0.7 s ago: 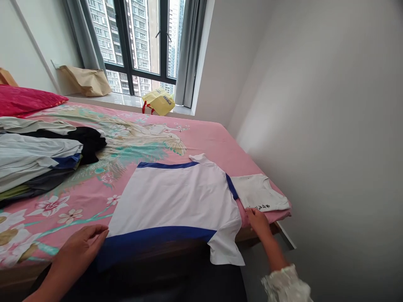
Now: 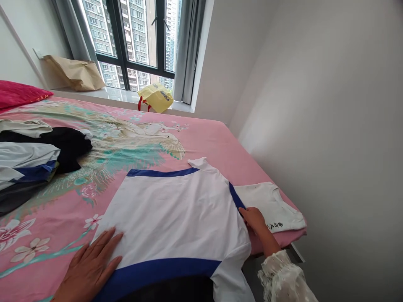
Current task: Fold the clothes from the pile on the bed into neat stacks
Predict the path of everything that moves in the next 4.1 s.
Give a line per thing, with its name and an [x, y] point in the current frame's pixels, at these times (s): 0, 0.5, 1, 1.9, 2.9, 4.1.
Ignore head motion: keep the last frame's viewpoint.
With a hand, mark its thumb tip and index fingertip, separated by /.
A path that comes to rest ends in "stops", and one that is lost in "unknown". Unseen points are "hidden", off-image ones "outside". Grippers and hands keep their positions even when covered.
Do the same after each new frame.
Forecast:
white T-shirt with blue side panels: [173, 221] [172, 218] [167, 210] [170, 201] stops
left hand: [116, 257]/[123, 236] [122, 188]/[125, 185] [134, 174]/[135, 174] [132, 192]/[133, 181] [143, 170]/[146, 165] [101, 257]/[108, 225]
right hand: [243, 209]/[246, 221] [216, 175]/[217, 178] [200, 165]/[202, 165] [208, 183]/[209, 178] [195, 172]/[196, 166] [214, 219]/[218, 206]

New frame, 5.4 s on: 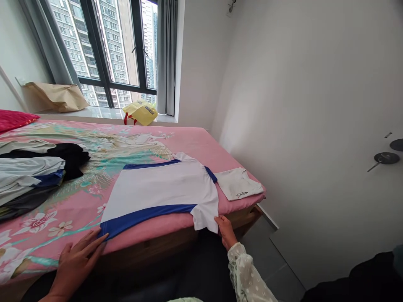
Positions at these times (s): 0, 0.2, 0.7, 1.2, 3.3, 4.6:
white T-shirt with blue side panels: [165, 187] [165, 186] [165, 187] [164, 185] [163, 177] [163, 177]
right hand: [216, 216]/[214, 218] [220, 207]/[220, 209] [214, 182]/[214, 185] [211, 205]/[213, 212] [207, 179]/[210, 181] [209, 183]/[211, 186]

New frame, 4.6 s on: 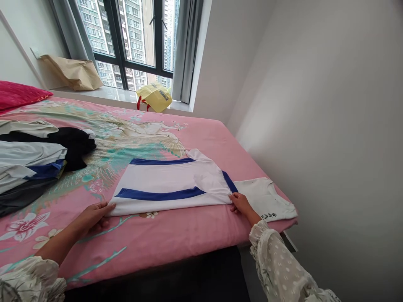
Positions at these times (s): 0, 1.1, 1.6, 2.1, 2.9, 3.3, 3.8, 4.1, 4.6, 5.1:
white T-shirt with blue side panels: [173, 181] [169, 198] [168, 196] [168, 199] [168, 198] [168, 198] [166, 198] stops
right hand: [228, 194]/[231, 198] [233, 209]/[235, 214] [241, 211]/[240, 210] [240, 217]/[235, 212] [215, 218]/[211, 215] [202, 226]/[198, 214] [216, 217]/[211, 209] [223, 196]/[219, 194] [208, 185]/[205, 185] [208, 186]/[205, 185]

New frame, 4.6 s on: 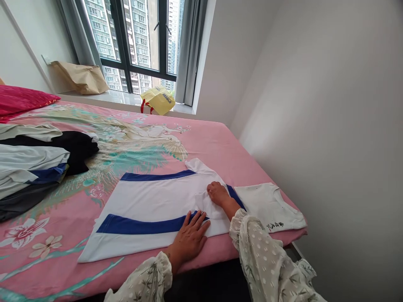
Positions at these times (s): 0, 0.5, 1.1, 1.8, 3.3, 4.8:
left hand: [204, 237]/[211, 223] [202, 237]/[211, 223] [202, 236]/[210, 222] [205, 230]/[211, 221] [97, 244]/[100, 225] [126, 182]/[132, 177]
right hand: [211, 191]/[207, 191] [211, 192]/[207, 191] [214, 186]/[213, 185] [222, 227]/[214, 222] [206, 230]/[202, 216] [196, 168]/[196, 166]

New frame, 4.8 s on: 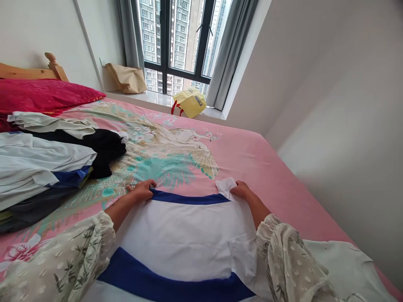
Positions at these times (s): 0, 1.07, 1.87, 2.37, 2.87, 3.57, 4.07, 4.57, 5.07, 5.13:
white T-shirt with blue side panels: [186, 243] [200, 278] [207, 289] [196, 273] [196, 269] [194, 271] [194, 269] [196, 275] [195, 270] [196, 269]
left hand: [148, 194]/[155, 188] [118, 262]/[130, 256] [151, 281]/[162, 259] [261, 291]/[253, 258] [249, 249]/[246, 236] [265, 282]/[263, 255] [254, 258]/[248, 274] outside/[291, 270] [277, 240]/[278, 240] [287, 246]/[285, 246]

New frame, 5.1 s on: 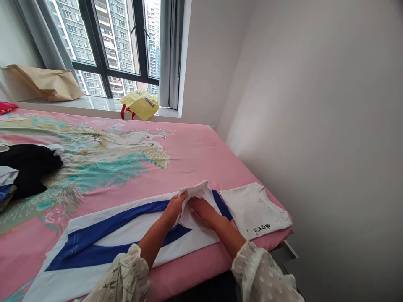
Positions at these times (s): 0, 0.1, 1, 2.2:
left hand: [189, 191]/[195, 193] [192, 191]/[198, 194] [194, 235]/[207, 219] [176, 211]/[172, 199]
right hand: [193, 210]/[188, 202] [191, 206]/[186, 197] [210, 185]/[209, 184] [197, 204]/[199, 195]

